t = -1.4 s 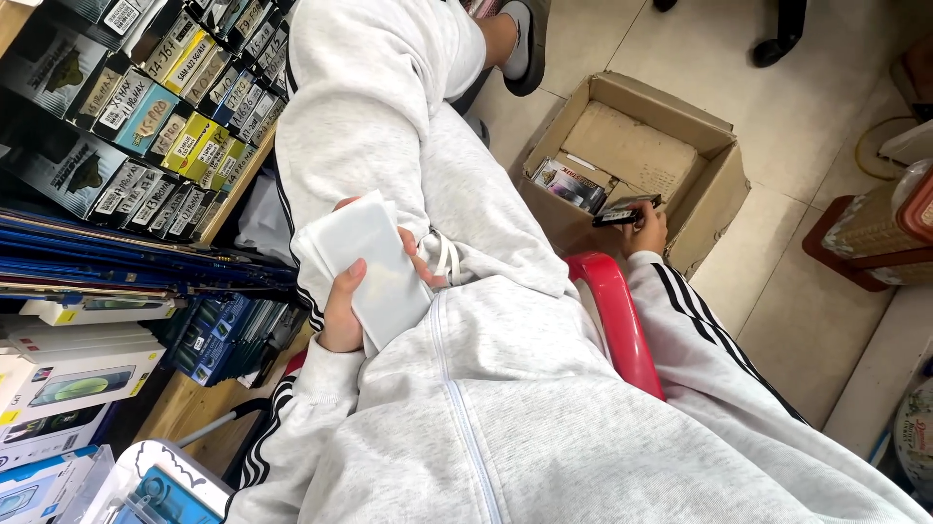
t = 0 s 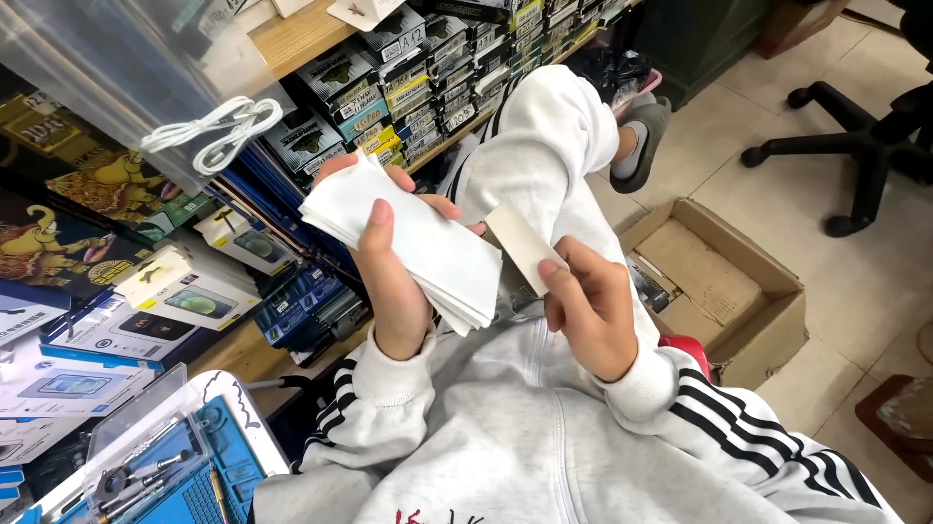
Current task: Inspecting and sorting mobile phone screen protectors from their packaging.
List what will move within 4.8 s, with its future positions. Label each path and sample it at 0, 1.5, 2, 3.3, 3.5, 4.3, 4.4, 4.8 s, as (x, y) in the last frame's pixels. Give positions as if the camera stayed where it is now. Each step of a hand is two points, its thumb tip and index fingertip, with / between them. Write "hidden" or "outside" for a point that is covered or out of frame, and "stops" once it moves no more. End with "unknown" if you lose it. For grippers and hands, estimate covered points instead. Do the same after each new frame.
black and silver screen protector box: (525, 255) (558, 236) (562, 249) (490, 231) (473, 210) (741, 169) (748, 215) (677, 308)
left hand: (384, 214)/(352, 154) (582, 300)/(512, 190) (581, 301)/(529, 193) (558, 277)/(444, 199) (499, 231)/(419, 199) (506, 234)/(475, 187) (508, 237)/(477, 188) (512, 240)/(482, 189)
right hand: (549, 269)/(548, 294) (620, 222)/(603, 228) (586, 227)/(576, 203) (548, 239)/(528, 231) (542, 273)/(515, 252) (791, 204)/(782, 204) (793, 238)/(787, 243) (710, 317)/(712, 325)

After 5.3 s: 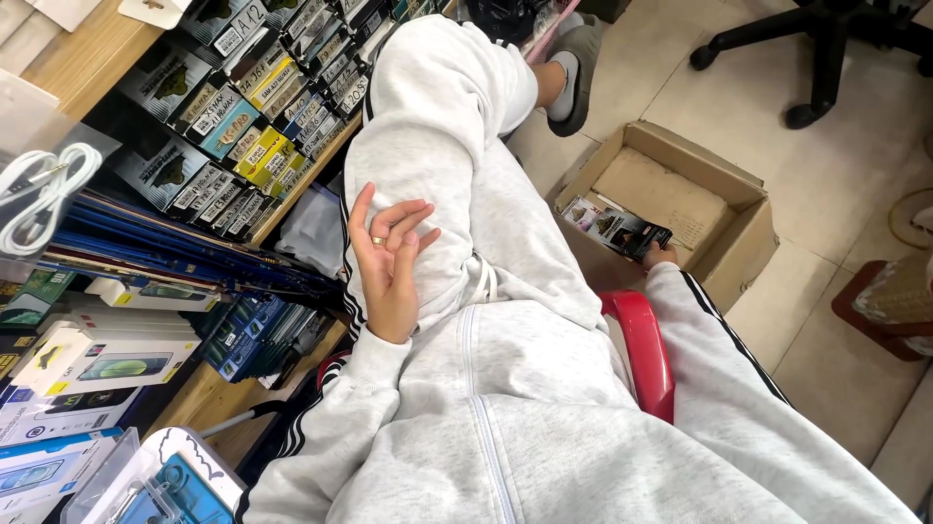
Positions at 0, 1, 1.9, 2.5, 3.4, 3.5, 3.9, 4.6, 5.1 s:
black and silver screen protector box: (624, 231) (596, 224) (597, 242) stops
black and silver screen protector box: (157, 164) (157, 164) (175, 182) (156, 201) (424, 236) (416, 239) (427, 222) (431, 188) (362, 211)
left hand: (411, 233)/(367, 183) (396, 238)/(351, 184) (253, 195)/(221, 161) (242, 238)/(221, 190) (393, 279)/(365, 260) (391, 277)/(360, 260) (395, 270)/(364, 254) (368, 298)/(363, 270) (366, 233)/(429, 239)
right hand: (652, 241)/(661, 245) (607, 242)/(612, 235) (423, 226)/(406, 222) (444, 201)/(428, 209) (486, 201)/(461, 143) (474, 204)/(450, 144) (482, 188)/(461, 138) (481, 170)/(470, 126) (340, 314)/(311, 96)

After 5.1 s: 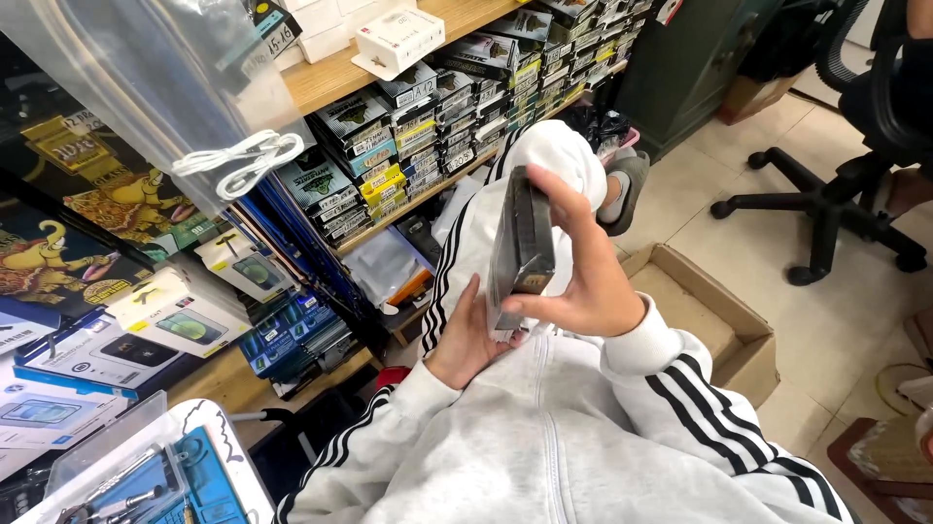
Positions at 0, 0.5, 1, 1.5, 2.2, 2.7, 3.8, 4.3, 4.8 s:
black and silver screen protector box: (525, 245) (751, 203) (679, 357) (674, 366) (695, 358) stops
stack of white protector sleeves: (500, 313) (497, 301) (495, 305) (484, 291) (493, 293) (507, 301) (517, 303) stops
left hand: (476, 267)/(518, 285) (460, 287)/(455, 269) (464, 279)/(459, 284) (459, 286)/(449, 268) (497, 287)/(490, 276) (496, 288)/(498, 268) (528, 312)/(508, 330) (527, 318)/(503, 336) (526, 320)/(519, 325)
right hand: (497, 313)/(538, 163) (835, 186)/(762, 149) (684, 356)/(687, 362) (688, 375)/(696, 379) (499, 289)/(516, 227) (524, 257)/(528, 241) (550, 237)/(545, 249) (543, 247)/(541, 265) (572, 237)/(565, 246)

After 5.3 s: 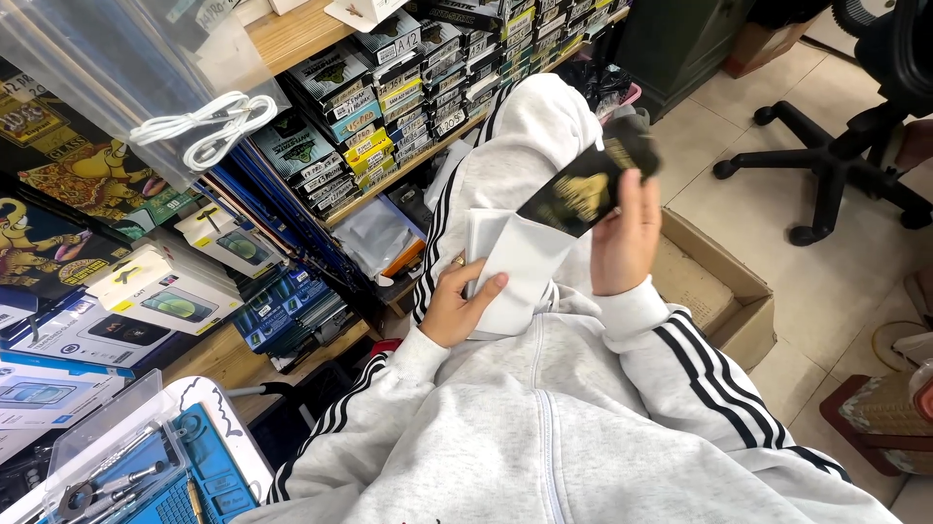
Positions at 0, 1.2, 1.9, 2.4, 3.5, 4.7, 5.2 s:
stack of white protector sleeves: (507, 274) (498, 278) (494, 279) stops
black screen protector with gold logo: (586, 189) (531, 216) (520, 208) (510, 197) (527, 219) (515, 202) (515, 204)
left hand: (505, 279)/(504, 288) (486, 260)/(497, 281) (481, 260)/(486, 284) (466, 254)/(479, 272) (483, 262)/(494, 273) (469, 258)/(486, 264) (471, 258)/(487, 262)
right hand: (635, 160)/(632, 147) (552, 195)/(593, 139) (555, 205)/(559, 151) (512, 270)/(486, 274) (561, 199)/(562, 153) (508, 263)/(484, 239) (558, 204)/(539, 164)

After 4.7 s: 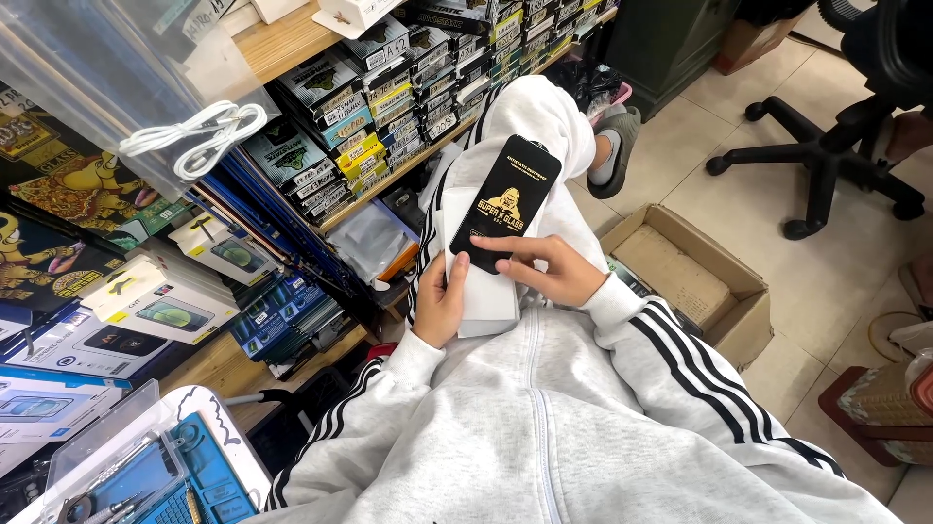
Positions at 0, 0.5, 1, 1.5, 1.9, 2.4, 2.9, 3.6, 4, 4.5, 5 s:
black screen protector with gold logo: (506, 204) (506, 205) (502, 200) (512, 212) (511, 211) (515, 213) stops
right hand: (500, 264)/(475, 240) (548, 205)/(529, 165) (507, 261)/(490, 266) (557, 199)/(557, 150) (515, 232)/(490, 198) (509, 255)/(489, 249) (534, 225)/(537, 164) (542, 216)/(521, 204) (515, 237)/(509, 183) (506, 258)/(488, 250) (513, 240)/(509, 187)

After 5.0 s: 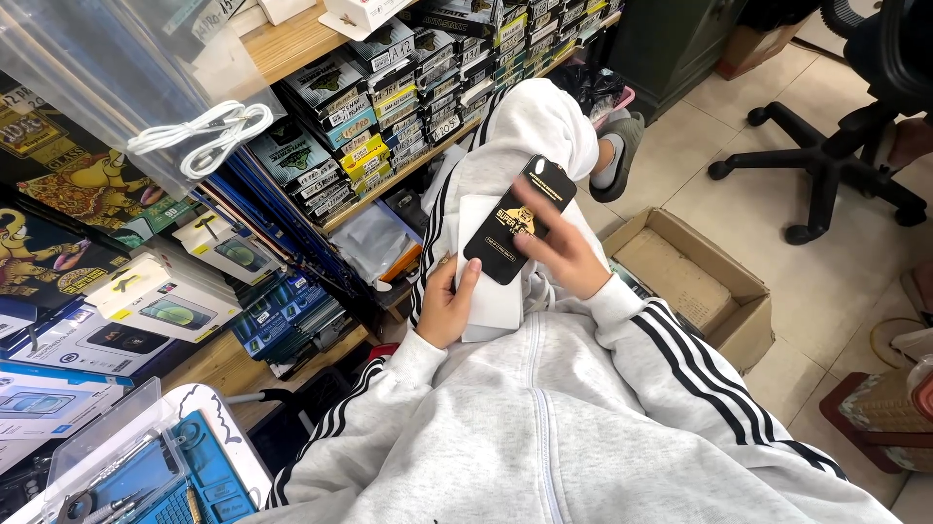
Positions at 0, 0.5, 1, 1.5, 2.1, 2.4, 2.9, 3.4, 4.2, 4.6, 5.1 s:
black screen protector with gold logo: (519, 220) (520, 218) (518, 221) (521, 220) (515, 216) (514, 214) (511, 212) (516, 214) (518, 236) (560, 188) (555, 176)
right hand: (515, 241)/(512, 188) (500, 281)/(476, 253) (538, 221)/(541, 172) (500, 264)/(475, 243) (532, 223)/(536, 169) (501, 275)/(475, 252) (538, 228)/(517, 215) (554, 210)/(585, 152) (521, 243)/(524, 243) (571, 187)/(569, 200) (558, 205)/(554, 185)

